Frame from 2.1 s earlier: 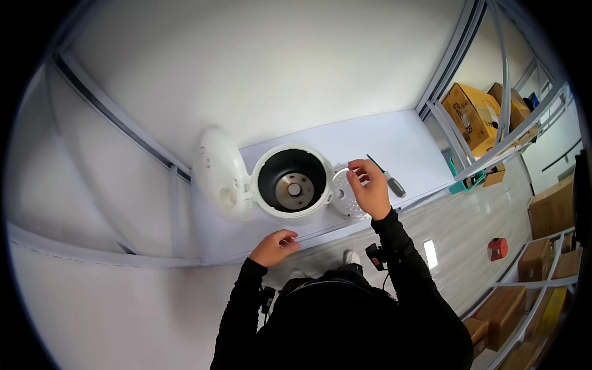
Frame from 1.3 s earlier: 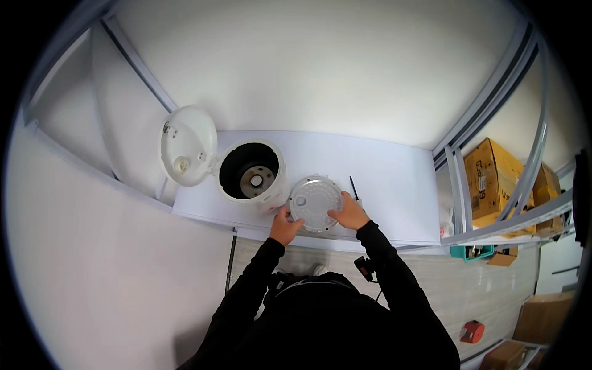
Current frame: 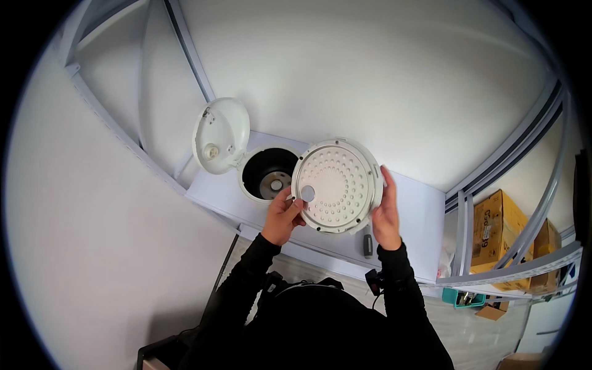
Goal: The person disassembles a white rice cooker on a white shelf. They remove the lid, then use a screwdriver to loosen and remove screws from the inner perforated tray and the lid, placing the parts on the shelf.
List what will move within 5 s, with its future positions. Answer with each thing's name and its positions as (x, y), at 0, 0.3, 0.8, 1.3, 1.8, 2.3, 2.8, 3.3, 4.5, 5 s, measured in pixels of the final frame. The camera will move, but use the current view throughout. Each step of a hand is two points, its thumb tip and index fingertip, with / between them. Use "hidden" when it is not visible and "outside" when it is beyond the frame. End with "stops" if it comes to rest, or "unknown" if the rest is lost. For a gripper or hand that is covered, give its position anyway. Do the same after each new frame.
round dimpled inner lid plate: (337, 186) (324, 178) (286, 154) (277, 160) (269, 158) (262, 153) (253, 148) (232, 137) (250, 149) (251, 143)
left hand: (299, 200)/(299, 187) (288, 195)/(290, 185) (272, 190)/(276, 187) (232, 205)/(240, 203) (229, 157)/(243, 157) (231, 163)/(241, 158) (237, 168)/(244, 159) (241, 166)/(251, 155) (245, 199)/(251, 166) (250, 173)/(252, 160)
right hand: (372, 208)/(384, 167) (314, 231)/(316, 198) (268, 200)/(271, 182) (276, 186)/(287, 170) (270, 182)/(278, 167) (266, 175)/(271, 163) (251, 171)/(259, 158) (221, 155)/(245, 145) (246, 166)/(259, 155) (240, 178)/(254, 157)

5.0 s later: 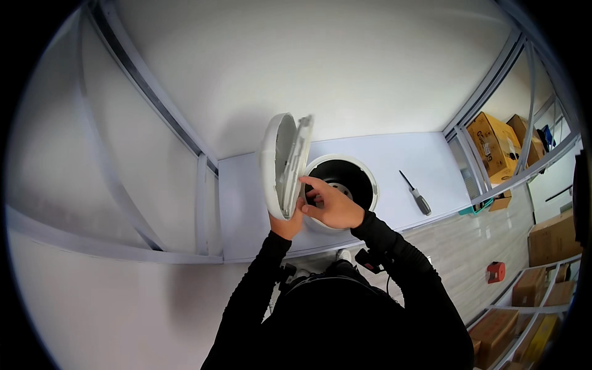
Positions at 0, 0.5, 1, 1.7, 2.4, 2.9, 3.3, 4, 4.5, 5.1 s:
round dimpled inner lid plate: (297, 166) (317, 160) (315, 158) (308, 154) (311, 155) (307, 153) stops
white rice cooker with hinged lid: (339, 191) (344, 213) (345, 212) (343, 212) (342, 211) (340, 211) (338, 211) (336, 212) stops
left hand: (301, 199)/(295, 184) (303, 190)/(303, 173) (301, 185)/(296, 171) (300, 182)/(291, 172) (304, 184)/(290, 172) (304, 181)/(292, 169) (304, 180)/(294, 168) (288, 176)/(283, 170) (287, 177)/(281, 170) (302, 193)/(285, 178)
right hand: (304, 210)/(302, 180) (335, 178)/(336, 163) (330, 160)/(332, 145) (320, 163)/(320, 146) (320, 165)/(312, 145) (314, 174)/(307, 156) (313, 171)/(307, 156) (316, 163)/(313, 154) (316, 164)/(313, 152) (344, 177)/(348, 159)

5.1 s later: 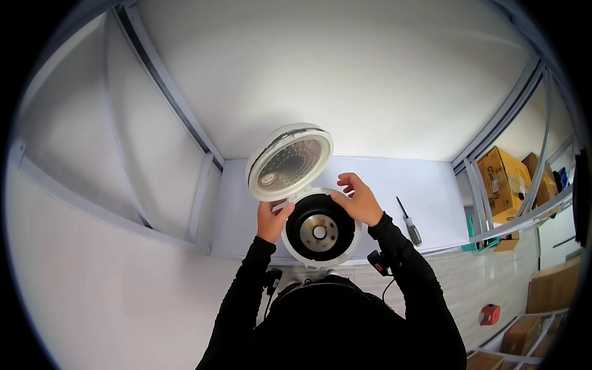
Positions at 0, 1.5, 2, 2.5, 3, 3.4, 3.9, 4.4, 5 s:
gray-handled screwdriver: (409, 222) (403, 219) (413, 192) (374, 227) (332, 230) (329, 227) (327, 226) (341, 221) (401, 171)
left hand: (291, 204)/(279, 188) (388, 238)/(385, 236) (360, 243)/(360, 242) (294, 241)/(287, 234) (293, 232)/(291, 223) (293, 230)/(293, 223) (294, 229)/(293, 224) (288, 220)/(288, 214) (266, 200)/(256, 188)
right hand: (333, 195)/(341, 178) (400, 233)/(403, 218) (414, 202)/(418, 188) (374, 224)/(378, 204) (333, 230)/(337, 216) (329, 226)/(335, 214) (326, 227)/(332, 214) (356, 222)/(369, 203) (441, 184)/(442, 169)

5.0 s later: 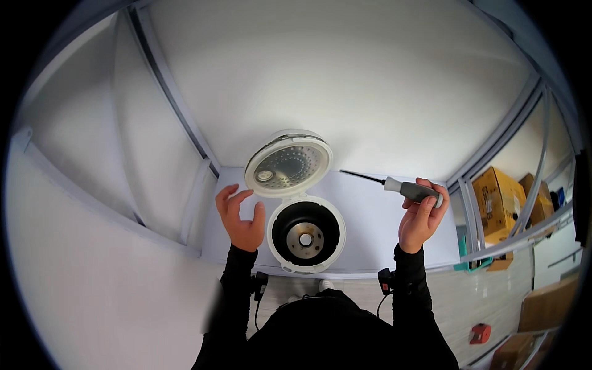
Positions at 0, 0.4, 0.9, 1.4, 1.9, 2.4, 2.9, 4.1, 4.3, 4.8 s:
round dimpled inner lid plate: (289, 166) (289, 166) (289, 166) (292, 167) (295, 169) (301, 170) (307, 170) (302, 169) stops
gray-handled screwdriver: (392, 185) (385, 158) (381, 154) (377, 153) (375, 151) (372, 151) (362, 151) (352, 152) (346, 153) (342, 151)
left hand: (258, 205)/(250, 192) (269, 193)/(244, 165) (257, 177)/(244, 164) (256, 172)/(245, 169) (253, 174)/(245, 172) (258, 176)/(250, 174) (262, 176)/(255, 172) (273, 172)/(269, 160) (274, 174)/(270, 163) (272, 177)/(268, 167)
right hand: (432, 198)/(434, 184) (423, 171)/(424, 157) (417, 162)/(418, 148) (414, 160)/(415, 145) (412, 156)/(412, 141) (404, 155)/(407, 140) (386, 149)/(389, 134) (362, 156)/(373, 137) (354, 151)/(362, 135) (348, 144)/(357, 132)

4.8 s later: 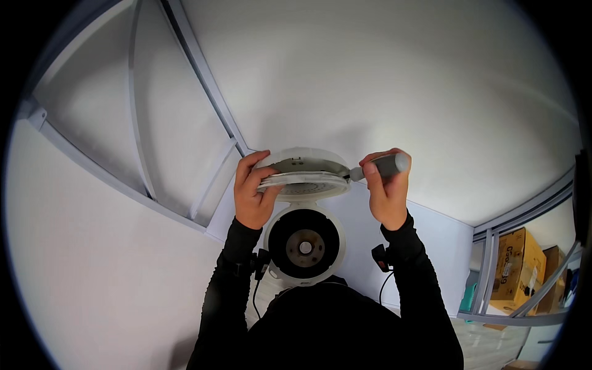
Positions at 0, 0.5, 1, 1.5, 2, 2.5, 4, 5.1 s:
round dimpled inner lid plate: (303, 185) (303, 185) (302, 195) (285, 200) (306, 261) (310, 320) (363, 261) (369, 260)
gray-handled screwdriver: (358, 173) (359, 176) (363, 179) (389, 194) (374, 267) (375, 317) (391, 258) (403, 280)
left hand: (277, 181)/(274, 172) (278, 184)/(275, 173) (272, 186)/(270, 181) (244, 202)/(238, 197) (276, 268)/(277, 273) (292, 332)/(296, 336) (351, 289)/(358, 274) (370, 280)/(368, 278)
right hand: (366, 168)/(381, 156) (366, 171)/(379, 159) (379, 175)/(393, 162) (401, 204)/(422, 193) (366, 265)/(374, 260) (363, 308)/(370, 310) (384, 263)/(386, 262) (399, 280)/(405, 272)

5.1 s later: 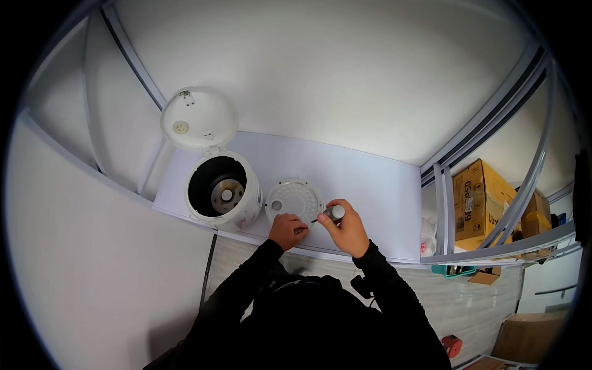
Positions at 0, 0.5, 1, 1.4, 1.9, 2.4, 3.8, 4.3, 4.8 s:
gray-handled screwdriver: (327, 216) (325, 221) (325, 219) (324, 218) (321, 217) (310, 218) (310, 220) (310, 223) (314, 216)
right hand: (320, 215)/(330, 208) (320, 217)/(332, 209) (320, 216)/(332, 208) (318, 216)/(330, 207) (313, 223)/(324, 204) (305, 223)/(315, 208) (308, 221)/(311, 209) (318, 218)/(319, 211) (317, 215)/(317, 201)

